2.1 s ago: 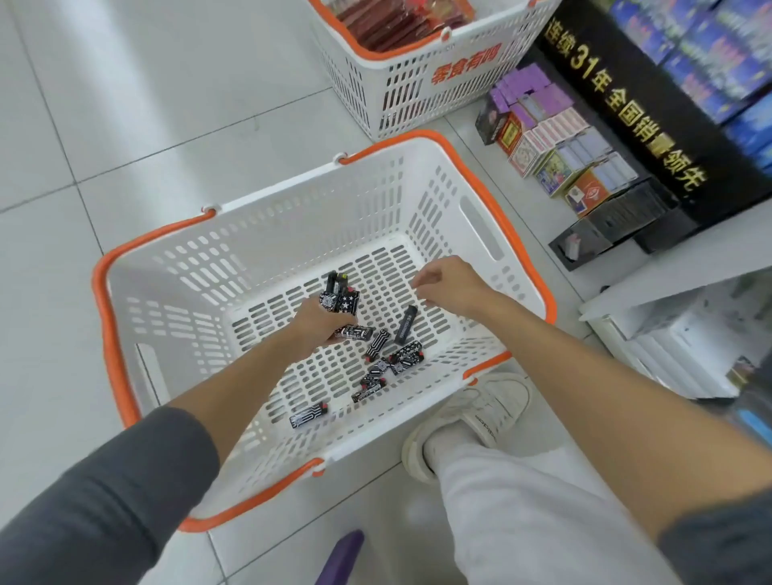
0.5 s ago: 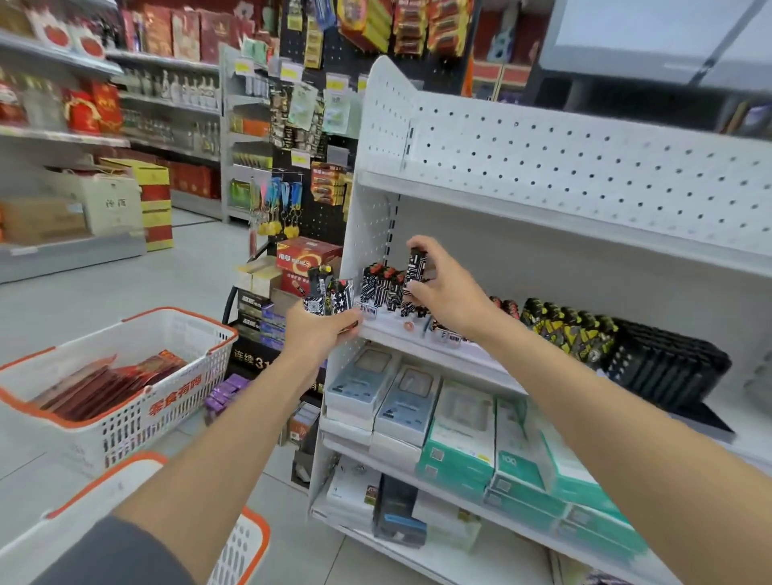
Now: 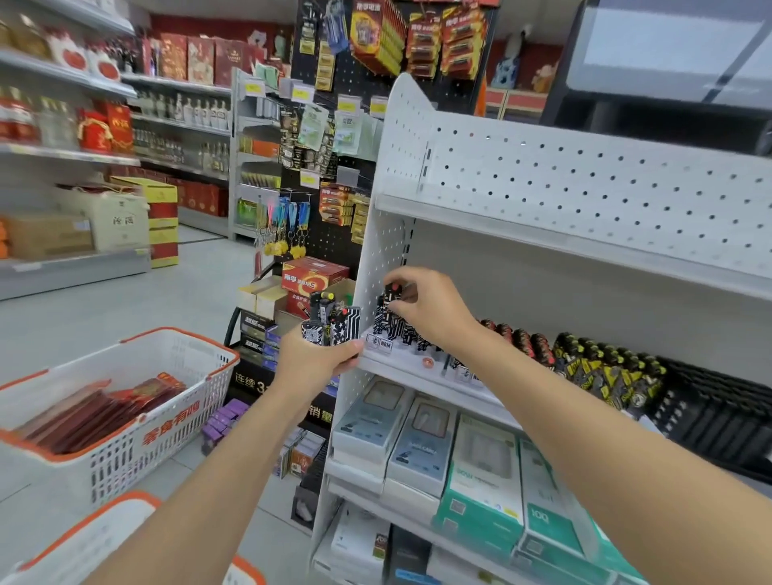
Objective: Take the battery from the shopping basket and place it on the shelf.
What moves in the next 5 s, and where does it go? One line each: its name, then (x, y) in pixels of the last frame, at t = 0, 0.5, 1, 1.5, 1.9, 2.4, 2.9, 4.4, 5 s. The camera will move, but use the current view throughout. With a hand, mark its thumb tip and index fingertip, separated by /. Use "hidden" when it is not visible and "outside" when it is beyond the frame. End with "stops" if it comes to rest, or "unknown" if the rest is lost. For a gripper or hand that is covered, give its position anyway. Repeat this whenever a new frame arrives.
bunch of patterned lighters: (329, 323) (326, 322) (337, 321) (331, 328) (341, 335) (326, 322) (332, 324) (335, 322) (361, 331)
black-and-white striped lighter: (352, 323) (348, 323) (360, 320) (393, 305) (381, 315) (374, 320) (379, 317) hidden hidden
yellow-and-black lighter: hidden hidden hidden hidden hidden hidden hidden (356, 316) (387, 328)
slim black lighter: (315, 308) (312, 308) (320, 306) (323, 314) (319, 312) (314, 309) (321, 309) (339, 315) (369, 322)
left hand: (359, 347)/(335, 335) (358, 344)/(328, 330) (366, 345)/(352, 333) (365, 343)/(342, 348) (364, 347)/(359, 362) (346, 336)/(324, 338) (351, 339)/(344, 335) (358, 334)/(346, 328) (388, 342)/(380, 339)
right hand: (390, 304)/(379, 284) (388, 301)/(374, 291) (377, 306)/(368, 285) (403, 298)/(394, 285) (388, 307)/(386, 298) (380, 301)/(379, 293) (386, 295)/(376, 289) (398, 309)/(392, 296) (403, 318)/(394, 296)

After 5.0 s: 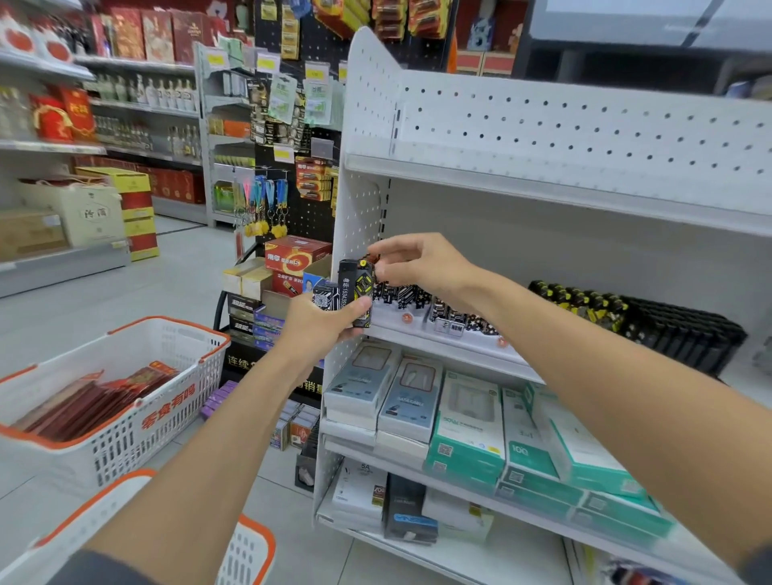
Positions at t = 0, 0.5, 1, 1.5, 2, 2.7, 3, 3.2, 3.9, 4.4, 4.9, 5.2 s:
bunch of patterned lighters: (339, 292) (414, 293) (483, 306) (483, 310) (476, 308) (381, 294) (439, 302) (530, 315) (602, 331) (601, 334) (593, 330) (552, 310)
yellow-and-black lighter: (364, 287) (501, 291) (610, 315) (614, 323) (613, 329) hidden hidden hidden hidden hidden hidden hidden
slim black lighter: (346, 283) (428, 285) (516, 298) (516, 299) (511, 299) (430, 291) (494, 299) (580, 308) (722, 352) (716, 354) hidden hidden
black-and-white striped lighter: hidden hidden hidden hidden hidden hidden hidden hidden hidden (624, 337) (635, 341) (595, 322)
left hand: (366, 301)/(358, 298) (452, 304)/(419, 297) (516, 323)/(501, 326) (516, 321)/(508, 321) (509, 325)/(497, 316) (424, 313)/(407, 299) (477, 331)/(468, 319) (572, 348)/(556, 331) (620, 338)/(623, 340) (633, 348)/(625, 336) (636, 354)/(633, 338) (601, 338)/(598, 321)
right hand: (378, 276)/(369, 256) (513, 284)/(501, 261) (604, 293)/(611, 288) (605, 302)/(619, 299) (619, 295)/(613, 294) (456, 285)/(450, 266) (508, 296)/(506, 265) (579, 302)/(578, 273) (727, 349)/(721, 318) (723, 341)/(716, 313) (731, 340)/(726, 300) (620, 314)/(606, 285)

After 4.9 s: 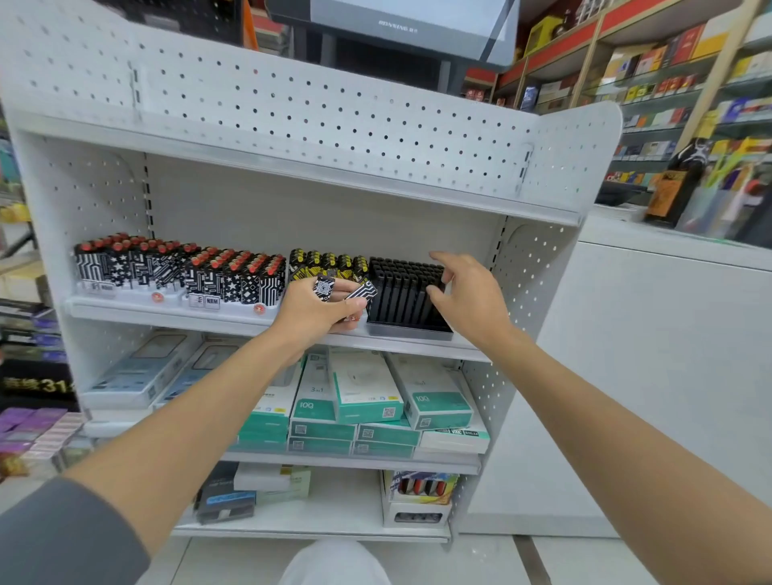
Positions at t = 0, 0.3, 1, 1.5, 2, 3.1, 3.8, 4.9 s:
bunch of patterned lighters: (328, 288) (279, 273) (27, 261) (61, 275) (66, 278) hidden hidden hidden
black-and-white striped lighter: (361, 293) (317, 280) (128, 237) (132, 253) (119, 260) hidden hidden hidden
black-and-white patterned lighter: hidden hidden (27, 261) (61, 277) (66, 278) (83, 260) (133, 251) (135, 259)
left hand: (361, 304)/(359, 291) (323, 294)/(317, 279) (83, 260)/(80, 260) (60, 288)/(63, 275) (65, 284)/(56, 268) (99, 270)/(72, 242) (92, 265)/(76, 244) (96, 278)/(92, 254)
right hand: (431, 284)/(429, 254) (334, 271)/(327, 247) (134, 256)/(110, 212) (137, 249)/(137, 234) (125, 252)/(123, 242) (97, 260)/(97, 259) (134, 248)/(99, 210) (123, 254)/(131, 244)

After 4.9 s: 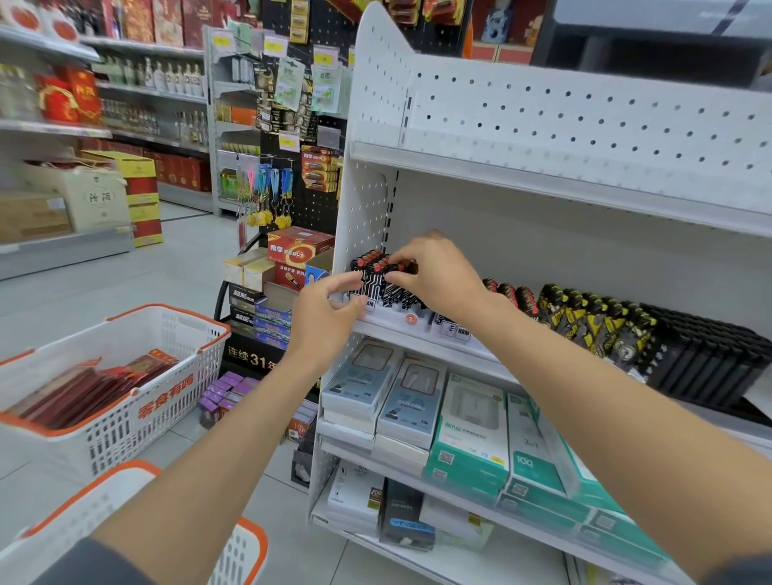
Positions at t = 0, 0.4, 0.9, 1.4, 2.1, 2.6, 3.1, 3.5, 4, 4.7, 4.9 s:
black-and-white patterned lighter: hidden hidden hidden hidden hidden outside (219, 415) (337, 308) (389, 277) (389, 280) hidden
black-and-white patterned lighter: hidden hidden hidden hidden hidden outside (153, 422) (301, 315) (335, 284) (353, 291) (356, 284)
zebra-striped lighter: hidden hidden hidden hidden hidden outside (160, 483) hidden hidden (318, 346) (330, 341)
left hand: (364, 294)/(362, 270) (365, 297)/(363, 284) (303, 375)/(292, 374) outside outside outside (200, 426)/(181, 417) (336, 331)/(326, 311) (350, 280)/(343, 289) (351, 288)/(346, 278) (357, 280)/(345, 261)
right hand: (386, 273)/(388, 262) (400, 270)/(391, 259) (357, 370)/(345, 365) outside outside outside (221, 426)/(226, 395) (337, 287)/(342, 288) (385, 259)/(400, 259) (402, 258)/(390, 256) (388, 292)/(367, 252)

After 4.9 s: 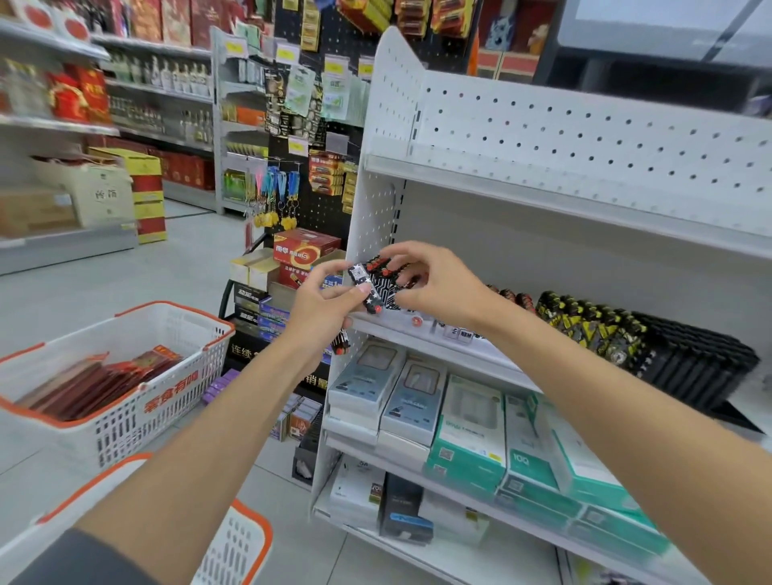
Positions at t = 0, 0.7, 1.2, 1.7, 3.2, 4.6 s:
black-and-white patterned lighter: (365, 287) (405, 282) (423, 288) (412, 289) hidden hidden
zebra-striped lighter: (340, 340) (364, 343) (378, 316) (378, 305) (411, 291) (424, 290)
left hand: (367, 283)/(356, 265) (395, 296)/(386, 276) (381, 310)/(386, 284) (377, 296)/(375, 277) (378, 312)/(381, 293) (379, 313)/(379, 304)
right hand: (396, 296)/(378, 258) (419, 284)/(410, 271) (430, 275)/(425, 267) (418, 273)/(415, 268) (399, 268)/(420, 279) (427, 278)/(413, 263)

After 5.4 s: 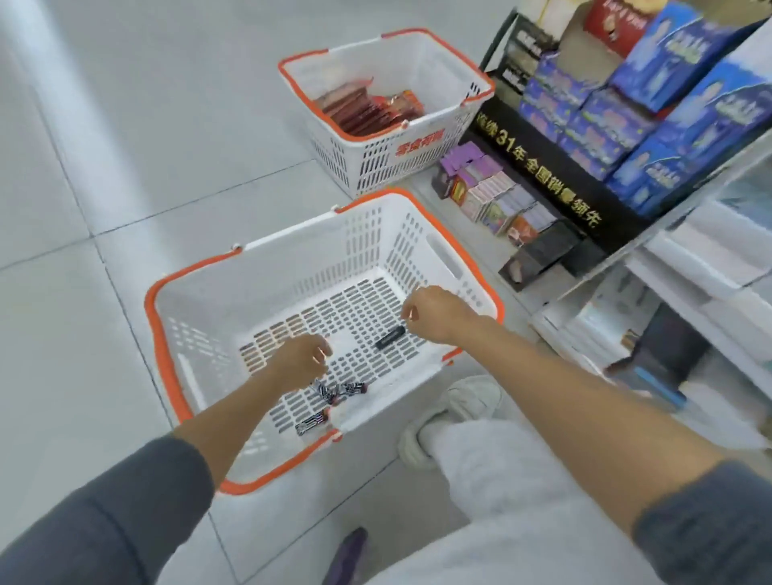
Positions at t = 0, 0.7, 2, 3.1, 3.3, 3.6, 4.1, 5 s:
slim black lighter: (390, 337) (390, 337) (467, 249) hidden hidden hidden hidden hidden
bunch of red-topped patterned lighters: (338, 393) (347, 379) (450, 229) hidden hidden hidden outside outside
left hand: (321, 373)/(330, 362) (332, 385)/(332, 377) (474, 252)/(466, 246) unknown
right hand: (412, 325)/(405, 320) (428, 316)/(419, 318) (479, 235)/(473, 216) unknown

